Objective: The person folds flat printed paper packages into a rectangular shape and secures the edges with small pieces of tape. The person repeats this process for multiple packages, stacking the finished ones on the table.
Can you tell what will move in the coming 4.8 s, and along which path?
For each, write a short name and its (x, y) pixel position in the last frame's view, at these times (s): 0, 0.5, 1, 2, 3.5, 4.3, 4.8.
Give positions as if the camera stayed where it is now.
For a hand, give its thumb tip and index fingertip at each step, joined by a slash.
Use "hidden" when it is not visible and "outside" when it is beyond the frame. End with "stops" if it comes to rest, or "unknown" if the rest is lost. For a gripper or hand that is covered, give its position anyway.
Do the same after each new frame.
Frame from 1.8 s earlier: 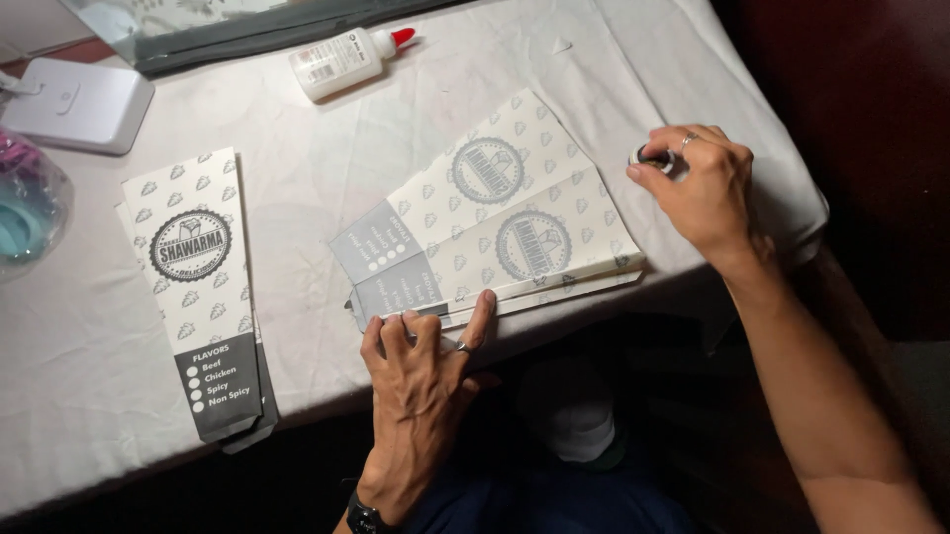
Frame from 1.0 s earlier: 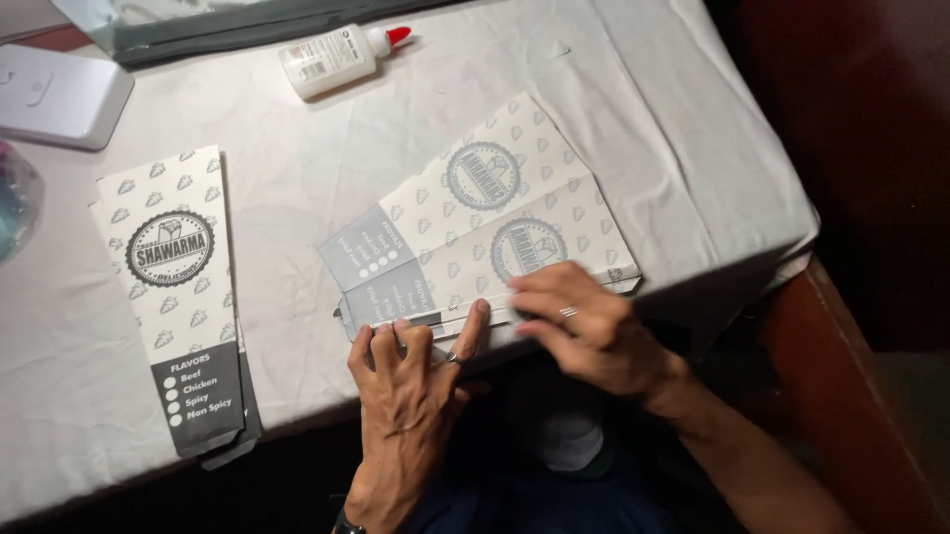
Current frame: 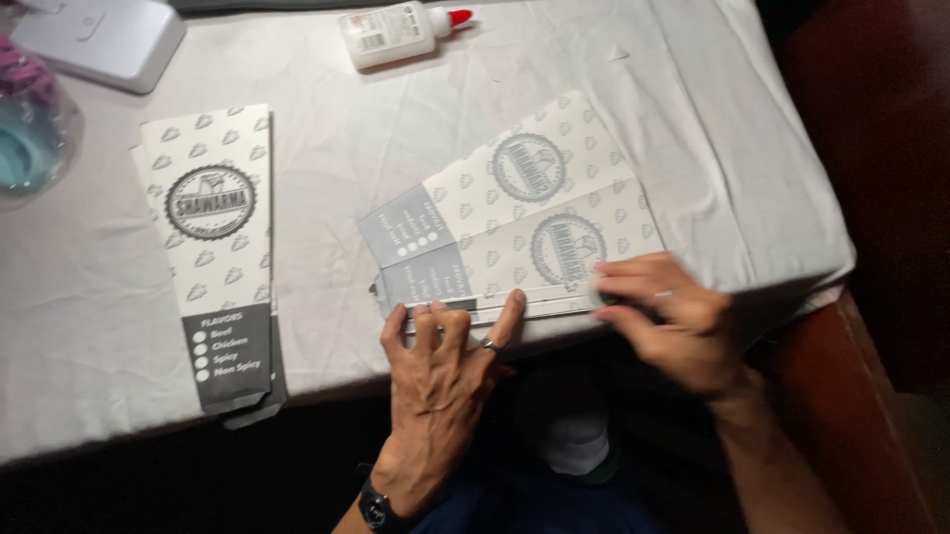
small round white jar with dark top: (604, 289) (483, 308) (464, 307) hidden (322, 310) stops
printed shawarma paper wrapper: (520, 218) (517, 224) (516, 227) (520, 234) (509, 229) (481, 201) (488, 212)
left hand: (511, 360)/(521, 296) (492, 340)/(454, 302) (513, 349)/(478, 295) (481, 320)/(475, 304) (448, 308)/(465, 294) (483, 314)/(450, 271) (484, 325)/(445, 272)
right hand: (588, 311)/(590, 290) (487, 326)/(485, 274) (494, 330)/(490, 279) (536, 322)/(534, 310) (514, 294)/(530, 287) (482, 262)/(510, 272) (465, 138)/(471, 134)

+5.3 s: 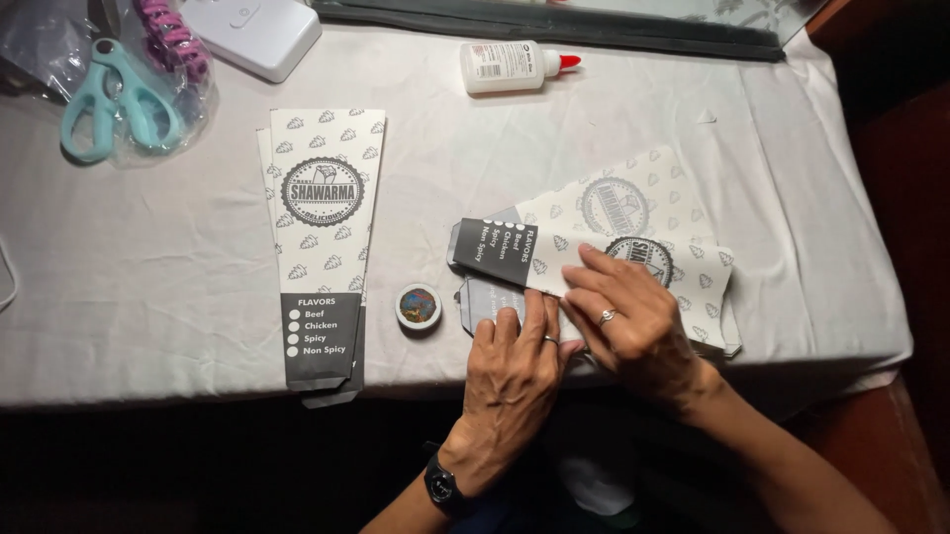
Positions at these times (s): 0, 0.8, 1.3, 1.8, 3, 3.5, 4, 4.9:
small round white jar with dark top: (419, 307) (419, 307) (419, 307) (419, 307) (419, 307) (556, 245) (541, 235) (701, 258)
left hand: (582, 342)/(546, 294) (501, 292)/(507, 290) (503, 282)/(516, 287) (511, 302)/(517, 306) (555, 338)/(558, 290) (551, 374)/(583, 299) (541, 379)/(578, 312) (551, 380)/(587, 298)
right hand: (565, 297)/(568, 291) (637, 323)/(635, 323) (675, 341)/(677, 340) (674, 333)/(677, 332) (482, 325)/(457, 286) (560, 265)/(542, 245) (540, 250)/(523, 239) (688, 279)/(672, 250)

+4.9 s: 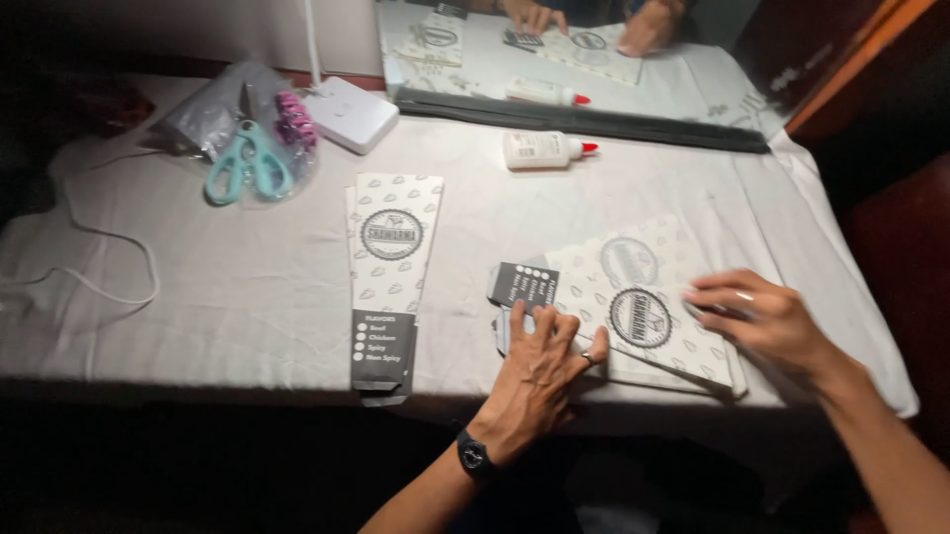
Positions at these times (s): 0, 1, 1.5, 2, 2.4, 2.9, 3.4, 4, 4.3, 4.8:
small round white jar with dark top: (702, 301) (755, 325) (688, 370) (771, 330) (779, 330) stops
printed shawarma paper wrapper: (612, 311) (614, 318) (605, 315) (575, 247) (380, 253) stops
printed shawarma paper wrapper: (615, 274) (615, 274) (615, 274) (615, 274) (615, 274) (615, 274) (613, 297) (619, 296) (622, 295) (628, 293)
left hand: (572, 410)/(604, 331) (569, 343)/(602, 328) (542, 347)/(569, 346) (505, 269)/(538, 249) (405, 283)/(347, 282) (417, 305)/(363, 290) (520, 368)/(507, 286) (519, 365)/(511, 283) (521, 367)/(512, 288) (625, 316)/(609, 249)
right hand: (693, 321)/(677, 295) (760, 340)/(754, 316) (680, 387)/(680, 364) (765, 339)/(775, 319) (768, 337)/(780, 315) (668, 376)/(669, 373) (708, 397)/(726, 340) (719, 393)/(734, 357) (723, 388)/(743, 365) (729, 384)/(729, 376)

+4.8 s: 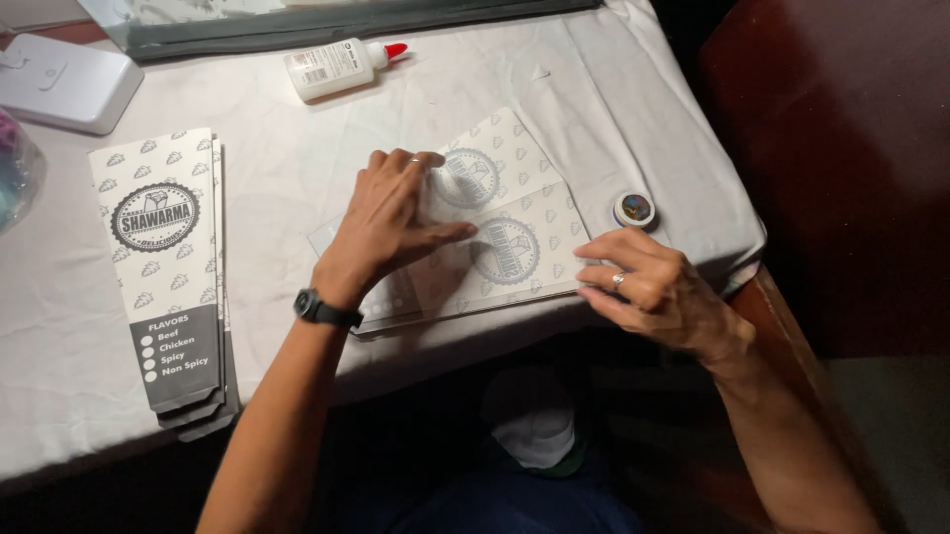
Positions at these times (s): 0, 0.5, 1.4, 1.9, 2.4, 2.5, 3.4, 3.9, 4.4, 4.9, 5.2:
printed shawarma paper wrapper: (463, 218) (469, 215) (457, 222) (440, 231) (440, 229) (444, 229) (424, 235) stops
left hand: (470, 243)/(437, 172) (492, 234)/(443, 153) (491, 227)/(437, 133) (369, 348)/(318, 239) (362, 333)/(341, 291) (368, 335)/(346, 300) (380, 332)/(345, 301) stops
right hand: (581, 285)/(578, 277) (566, 285)/(572, 282) (560, 290)/(561, 282) (591, 298)/(593, 233) (585, 288)/(588, 261) (585, 288)/(587, 264) (474, 307)/(482, 306) (475, 300)/(475, 304) stops

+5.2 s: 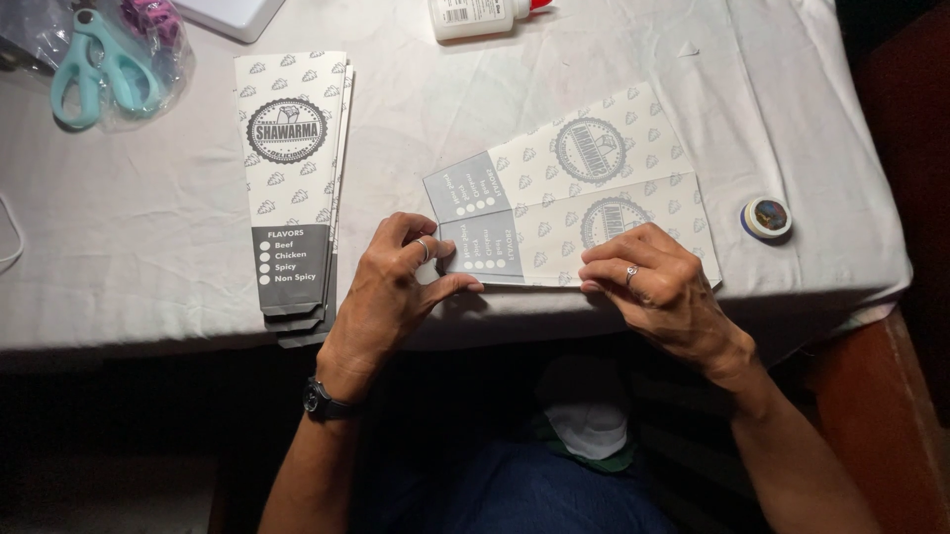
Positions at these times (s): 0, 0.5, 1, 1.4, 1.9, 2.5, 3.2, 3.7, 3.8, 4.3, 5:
left hand: (476, 282)/(448, 249) (474, 270)/(448, 249) (475, 283)/(448, 246) (474, 283)/(449, 246) (474, 277)/(447, 248) (475, 273)/(460, 241) (475, 263)/(462, 269) (473, 268)/(463, 264) (468, 266)/(459, 263) (460, 264)/(453, 269) (461, 260)/(451, 266)
right hand: (581, 278)/(582, 276) (577, 280)/(583, 277) (575, 269)/(586, 273) (576, 271)/(586, 273) (576, 277)/(586, 277) (576, 263)/(585, 269) (546, 282)/(558, 281) (528, 273)/(535, 273) (531, 274)/(535, 274) (528, 268)/(534, 268) (526, 262)/(537, 268)

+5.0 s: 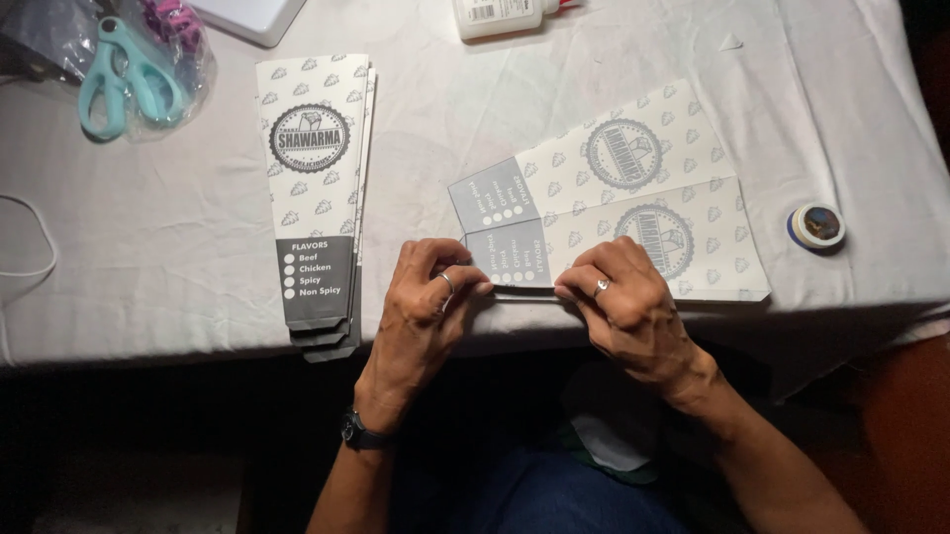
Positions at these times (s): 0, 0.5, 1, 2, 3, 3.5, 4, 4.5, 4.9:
small round white jar with dark top: (816, 225) (816, 225) (816, 225) (816, 225) (816, 225) (816, 225) (816, 225) (819, 228) (643, 287)
left hand: (488, 279)/(477, 285) (491, 273)/(475, 282) (485, 272)/(474, 281) (556, 332)/(559, 282) (559, 359)/(613, 278) (558, 327)/(625, 278) (523, 307)/(623, 279) (548, 344)/(618, 279) (549, 343)/(617, 282)
right hand: (556, 281)/(567, 287) (556, 276)/(559, 275) (559, 276)/(560, 271) (612, 284)/(626, 282) (646, 285)/(656, 278) (670, 288)/(691, 283) (685, 286)/(711, 276) (792, 240)/(827, 218) (648, 303)/(650, 285)

